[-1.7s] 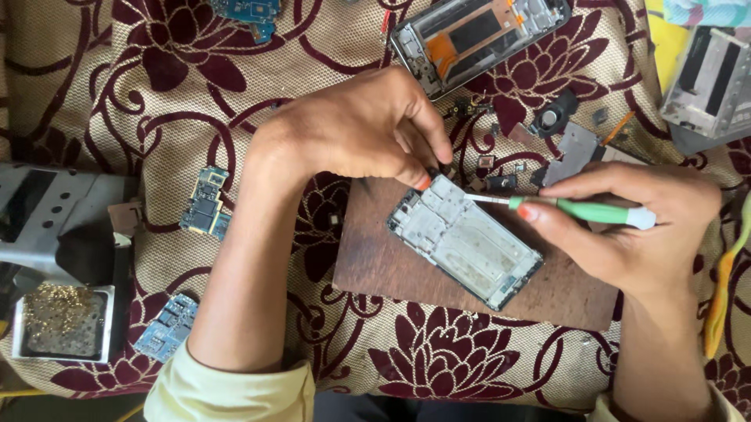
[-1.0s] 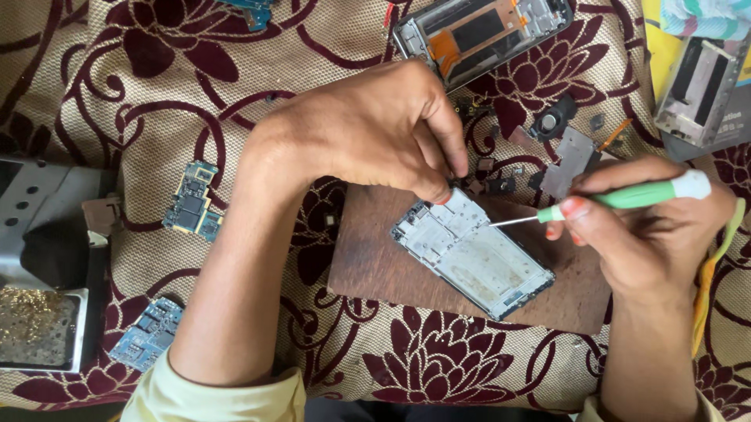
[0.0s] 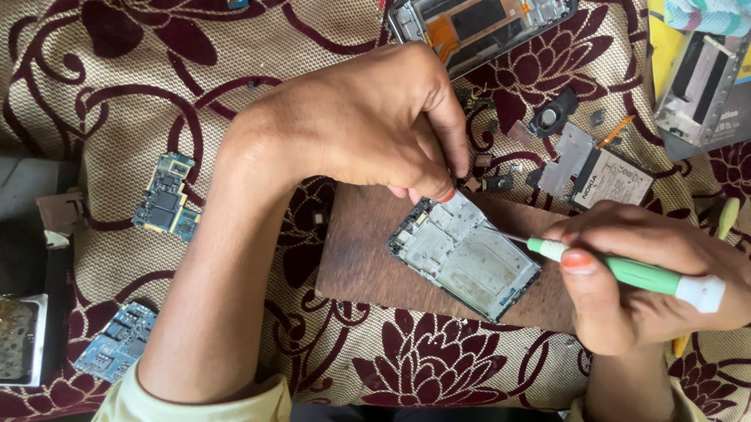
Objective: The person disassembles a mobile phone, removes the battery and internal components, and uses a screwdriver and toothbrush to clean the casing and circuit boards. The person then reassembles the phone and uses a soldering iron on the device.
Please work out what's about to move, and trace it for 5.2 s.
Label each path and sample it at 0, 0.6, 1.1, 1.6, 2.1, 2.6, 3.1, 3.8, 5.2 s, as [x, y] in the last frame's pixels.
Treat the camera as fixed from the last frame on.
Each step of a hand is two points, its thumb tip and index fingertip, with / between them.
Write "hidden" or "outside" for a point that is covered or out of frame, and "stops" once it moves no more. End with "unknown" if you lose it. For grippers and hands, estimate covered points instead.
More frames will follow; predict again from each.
phone body with black screen and silver back plate: [465, 256] [409, 274] [414, 273] [407, 276] [409, 281] [410, 282] [410, 282] [410, 276] [413, 270]
green and white screwdriver: [610, 265] [542, 228] [543, 310] [523, 293] [527, 293] [526, 293] [526, 298] [496, 271] [554, 191]
left hand: [439, 194]/[463, 171] [426, 197]/[434, 183] [438, 200]/[437, 184] [440, 203]/[441, 189] [439, 214]/[447, 186] [441, 213]/[447, 182] [440, 211]/[449, 180] [442, 185]/[449, 173] [387, 169]/[400, 147]
right hand: [568, 246]/[599, 224] [526, 238]/[520, 222] [500, 304]/[508, 283] [493, 306]/[493, 283] [522, 305]/[510, 268] [529, 316]/[518, 300] [526, 315]/[515, 277] [508, 300]/[503, 281] [565, 183]/[564, 181]

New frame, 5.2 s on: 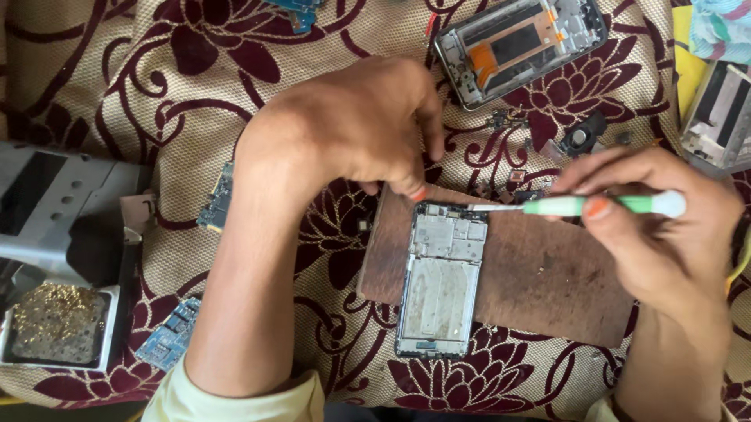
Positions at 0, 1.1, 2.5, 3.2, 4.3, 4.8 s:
phone body with black screen and silver back plate: [441, 279] [439, 277] [433, 256] [463, 212] [503, 251] [467, 222]
green and white screwdriver: [581, 206] [569, 220] [509, 208] [575, 180] [553, 219] [577, 204]
left hand: [418, 183]/[431, 162] [422, 203]/[420, 165] [412, 184]/[436, 162] [462, 179]/[462, 189] [496, 272]/[525, 263] [473, 246]/[480, 209]
right hand: [592, 199]/[591, 197] [566, 186]/[584, 210] [453, 249]/[467, 195] [553, 193]/[546, 152] [522, 252]/[512, 217] [548, 229]/[520, 185]

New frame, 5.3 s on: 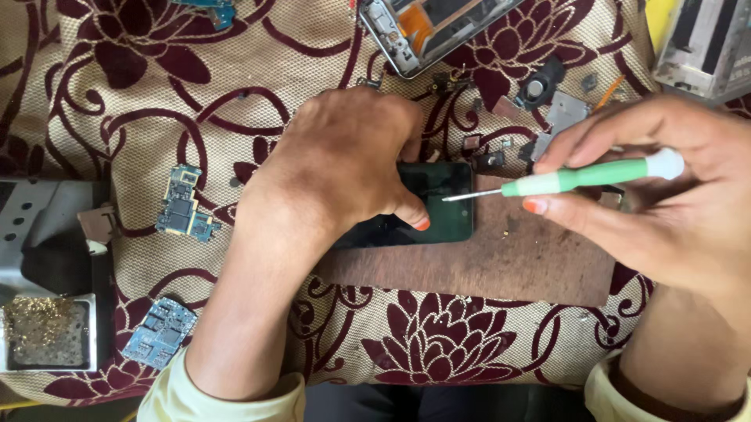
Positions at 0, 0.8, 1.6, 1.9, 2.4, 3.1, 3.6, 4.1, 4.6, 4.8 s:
phone body with black screen and silver back plate: [397, 206] [395, 214] [406, 208] [410, 206] [406, 203] [403, 207] [400, 198] [395, 201] [392, 167] [414, 185]
green and white screwdriver: [569, 178] [533, 237] [527, 225] [540, 228] [562, 237] [539, 259] [548, 235] [740, 169] [685, 43] [676, 48]
left hand: [418, 232]/[396, 172] [419, 238]/[404, 169] [424, 224]/[453, 152] [431, 222]/[450, 155] [426, 224]/[443, 163] [432, 227]/[447, 170] [424, 229]/[453, 179] [414, 241]/[440, 179] [437, 159]/[448, 109] [467, 131]/[461, 152]
right hand: [548, 197]/[570, 163] [574, 244]/[583, 279] [577, 236]/[598, 268] [603, 248]/[610, 277] [589, 254]/[580, 282] [540, 259]/[547, 287] [550, 250]/[538, 237] [742, 174]/[705, 194] [699, 17]/outside [686, 12]/outside

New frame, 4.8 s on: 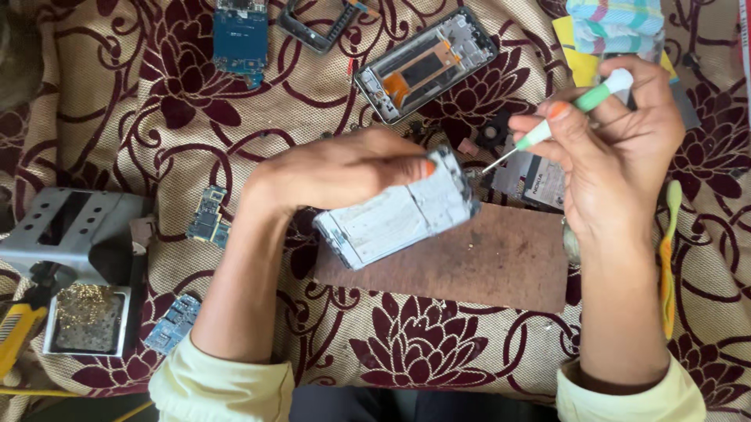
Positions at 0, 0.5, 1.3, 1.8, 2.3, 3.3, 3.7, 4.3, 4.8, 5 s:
phone body with black screen and silver back plate: [397, 211] [395, 233] [390, 231] [388, 229] [404, 236] [401, 271] [408, 270] [409, 269] [409, 265] [411, 263]
green and white screwdriver: [561, 120] [525, 167] [520, 206] [505, 211] [508, 263] [502, 277] [515, 269] [505, 262] [482, 275] [490, 272]
left hand: [428, 171]/[432, 189] [399, 249]/[414, 194] [393, 227]/[412, 196] [412, 240]/[424, 197] [434, 226]/[458, 208] [437, 319]/[416, 233] [425, 314]/[421, 245] [427, 309]/[423, 243] stops
right hand: [559, 99]/[596, 72] [519, 146]/[542, 162] [516, 219]/[496, 203] [497, 223]/[486, 206] [500, 292]/[504, 264] [501, 282]/[496, 272] [504, 280]/[490, 261] [508, 285]/[495, 266] [488, 297]/[492, 271] [495, 300]/[497, 272]

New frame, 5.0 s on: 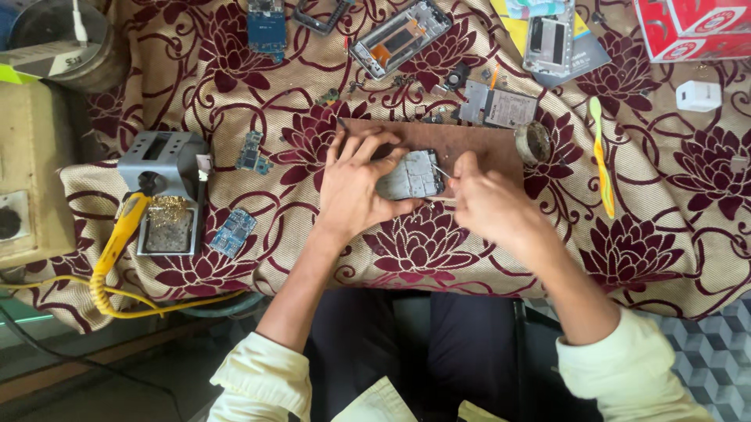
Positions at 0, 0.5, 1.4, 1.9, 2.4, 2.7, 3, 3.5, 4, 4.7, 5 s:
phone body with black screen and silver back plate: [399, 176] [399, 189] [401, 184] [402, 182] [396, 190] [427, 214] [429, 218] [416, 189] [405, 157] [377, 155] [375, 158]
green and white screwdriver: [462, 185] [471, 173] [499, 158] [481, 167] [494, 158] [486, 148] [487, 151] [496, 146] [518, 134] [595, 157] [611, 154]
left hand: [416, 210]/[406, 156] [408, 221]/[408, 167] [419, 215]/[408, 155] [423, 209]/[409, 153] [416, 217]/[405, 163] [387, 194]/[460, 196] [387, 195]/[463, 202] [382, 168]/[447, 171] [394, 197]/[353, 141] [369, 194]/[330, 141] [336, 189]/[309, 138]
right hand: [469, 204]/[469, 186] [467, 178]/[467, 169] [478, 154]/[495, 165] [482, 162]/[486, 160] [486, 154]/[494, 150] [483, 143]/[490, 146] [479, 144]/[488, 146] [487, 140]/[494, 145] [516, 132]/[530, 128] [588, 163]/[604, 141] [596, 178]/[623, 151]

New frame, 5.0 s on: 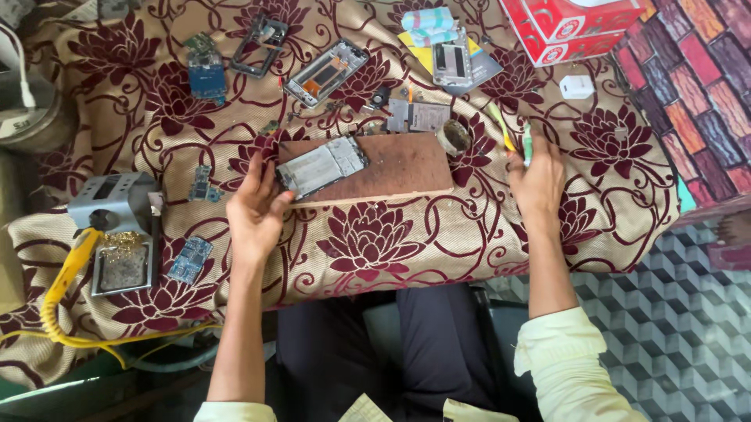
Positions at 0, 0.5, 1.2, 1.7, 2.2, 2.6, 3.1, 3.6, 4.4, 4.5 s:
phone body with black screen and silver back plate: [322, 166] [336, 168] [322, 171] [299, 165] [305, 165] [311, 166] [326, 170] stops
yellow and green toothbrush: [506, 136] [506, 136] [512, 163] [447, 223] [392, 248] [433, 238] [311, 203] [308, 205] [327, 227] [333, 227]
small round metal tin: [455, 137] [452, 134] [416, 148] stops
left hand: [289, 197]/[259, 154] [267, 163]/[253, 156] [321, 212]/[276, 168] [295, 192]/[248, 164] [301, 193]/[254, 161] [307, 200]/[261, 161] [313, 212]/[280, 172] [314, 214]/[282, 176] [313, 215]/[276, 170] [313, 215]/[276, 172]
right hand: [517, 162]/[532, 136] [452, 155]/[460, 87] [518, 181]/[529, 151] [445, 247]/[434, 228] [401, 265]/[392, 242] [433, 257]/[428, 231] [329, 223]/[309, 195] [328, 239]/[315, 206] [349, 260]/[325, 218] [354, 260]/[331, 219]

